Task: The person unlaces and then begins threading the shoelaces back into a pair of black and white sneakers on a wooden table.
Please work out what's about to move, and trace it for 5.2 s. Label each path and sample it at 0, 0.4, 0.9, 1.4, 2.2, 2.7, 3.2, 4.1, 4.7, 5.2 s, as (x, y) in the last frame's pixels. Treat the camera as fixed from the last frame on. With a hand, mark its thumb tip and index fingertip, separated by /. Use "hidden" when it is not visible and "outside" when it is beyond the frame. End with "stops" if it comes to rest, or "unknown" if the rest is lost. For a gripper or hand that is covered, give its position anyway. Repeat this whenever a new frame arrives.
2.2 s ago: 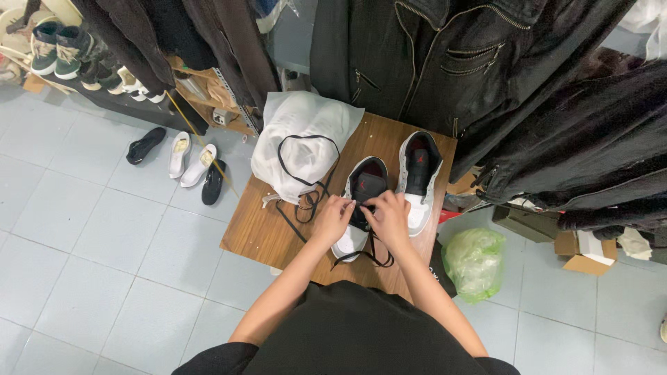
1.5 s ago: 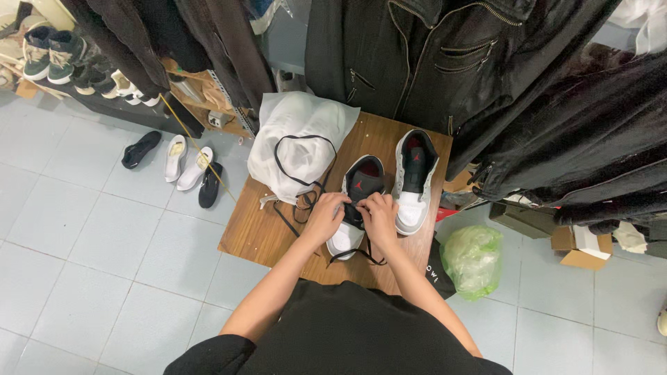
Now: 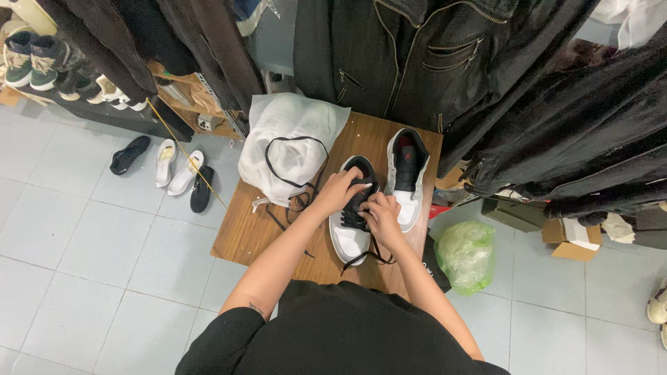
left hand: (364, 186)/(360, 177) (357, 195)/(347, 186) (351, 216)/(350, 211) (348, 212)/(347, 211) (351, 209)/(349, 208) (344, 213)/(345, 207) (352, 208)/(349, 208) (323, 208)/(326, 210) (346, 217)/(346, 213) (344, 221)/(345, 214)
right hand: (361, 215)/(361, 211) (364, 216)/(364, 211) (364, 216)/(365, 212) (362, 215)/(363, 212) (361, 214)/(362, 209) (356, 212)/(358, 210) (358, 215)/(360, 212) (364, 196)/(368, 188) (360, 226)/(363, 219) (357, 221)/(359, 219)

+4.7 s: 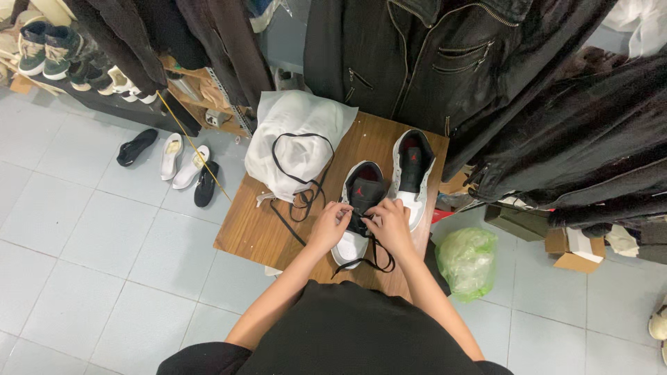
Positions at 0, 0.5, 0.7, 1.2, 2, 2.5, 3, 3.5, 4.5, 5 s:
black shoelace: (359, 224) (357, 221) (357, 221) (355, 221) (357, 225) (307, 194) (335, 205) (335, 194) (331, 207) (282, 205)
left hand: (350, 213)/(351, 208) (349, 216)/(349, 210) (354, 214)/(350, 208) (348, 208)/(335, 204) (332, 203)/(319, 209) (154, 145)/(152, 162) (341, 210)/(338, 196) (328, 188)/(332, 178) (312, 203)/(320, 197) (192, 186)/(196, 177)
right hand: (364, 222)/(368, 215) (362, 217)/(364, 215) (360, 216)/(362, 214) (358, 218)/(361, 215) (360, 192)/(369, 179) (361, 192)/(366, 185) (363, 185)/(363, 179) (360, 184)/(358, 183) stops

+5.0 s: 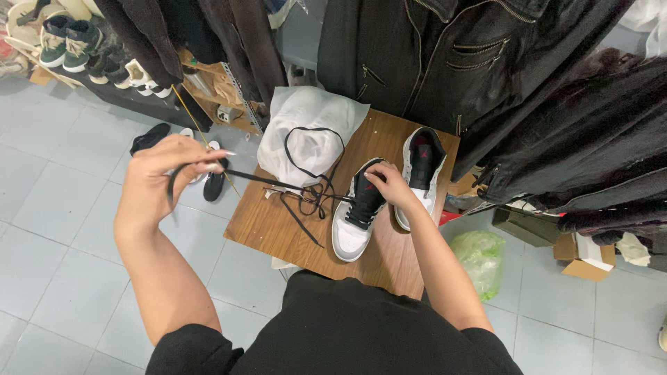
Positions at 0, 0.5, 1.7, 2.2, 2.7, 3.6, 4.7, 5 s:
black shoelace: (297, 189) (279, 204) (348, 206) (349, 205) (348, 207) (353, 209) (362, 210) (361, 211)
left hand: (214, 165)/(218, 157) (152, 207)/(179, 207) (357, 202)/(355, 198) (358, 200)/(354, 200) (359, 204)/(356, 202) stops
right hand: (368, 176)/(367, 174) (364, 175)/(370, 175) (369, 175)/(370, 177) (370, 175)/(370, 177) (368, 174)/(369, 177) (383, 172)/(392, 170) (370, 209)/(372, 209) (370, 210)/(372, 209)

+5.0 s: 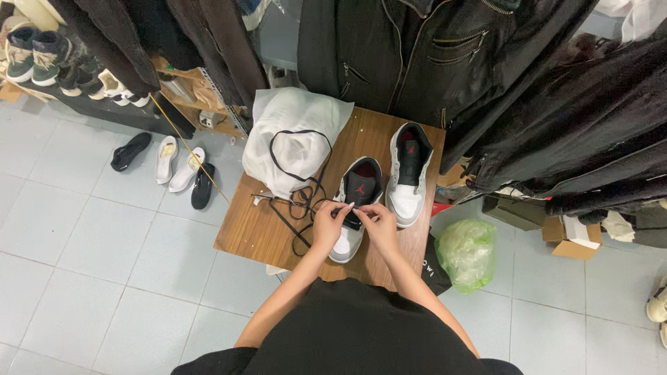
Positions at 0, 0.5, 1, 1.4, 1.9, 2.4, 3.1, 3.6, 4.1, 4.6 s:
right hand: (357, 212)/(360, 210) (359, 212)/(360, 211) (359, 210)/(360, 210) (359, 208)/(363, 207) (359, 210)/(362, 210) (359, 217)/(365, 213) (355, 185)/(359, 181) (356, 185)/(358, 182) (367, 183)/(377, 179) (360, 219)/(363, 217)

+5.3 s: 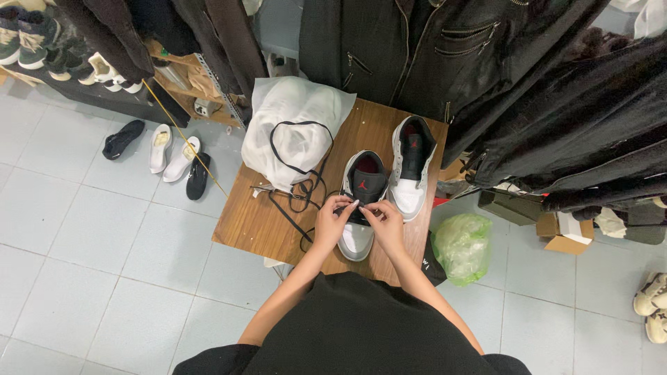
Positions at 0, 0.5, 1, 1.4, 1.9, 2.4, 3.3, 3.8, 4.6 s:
black shoelace: (356, 210) (357, 210) (359, 210) (362, 209) (362, 210) (385, 198) (365, 204) stops
left hand: (353, 205)/(349, 201) (353, 203)/(350, 196) (357, 202)/(348, 198) (357, 202)/(348, 200) (359, 203)/(351, 199) (341, 198)/(338, 190) (343, 182)/(336, 184) (339, 182)/(333, 183) (374, 176)/(369, 169)
right hand: (363, 210)/(366, 209) (364, 210)/(366, 210) (369, 212)/(371, 207) (366, 212)/(370, 207) (370, 209)/(371, 209) (508, 185)/(500, 186) (387, 197)/(395, 188) (386, 209)/(391, 215) (382, 204)/(387, 203)

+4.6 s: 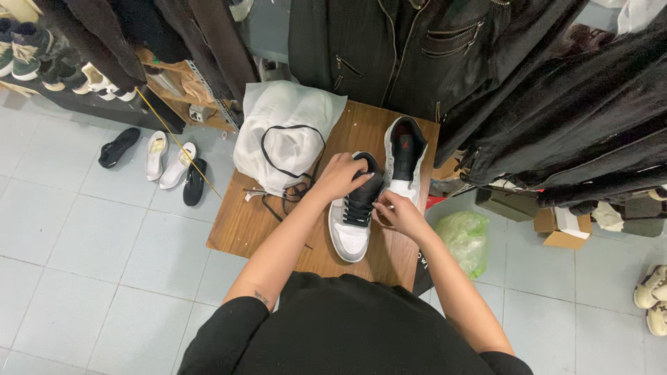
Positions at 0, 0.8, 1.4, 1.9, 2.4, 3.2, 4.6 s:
black shoelace: (362, 208) (361, 207) (357, 211) (358, 207) (361, 205) (384, 203) (352, 220)
left hand: (367, 177)/(362, 171) (369, 175)/(362, 172) (341, 205)/(338, 199) (344, 188)/(337, 179) (368, 179)/(367, 171) (371, 188)/(368, 200) (321, 233)/(314, 236)
right hand: (376, 205)/(381, 204) (374, 205)/(378, 202) (373, 214)/(378, 213) (378, 206)/(384, 204) (378, 199)/(380, 194) (432, 199)/(442, 211) (388, 200)/(384, 201)

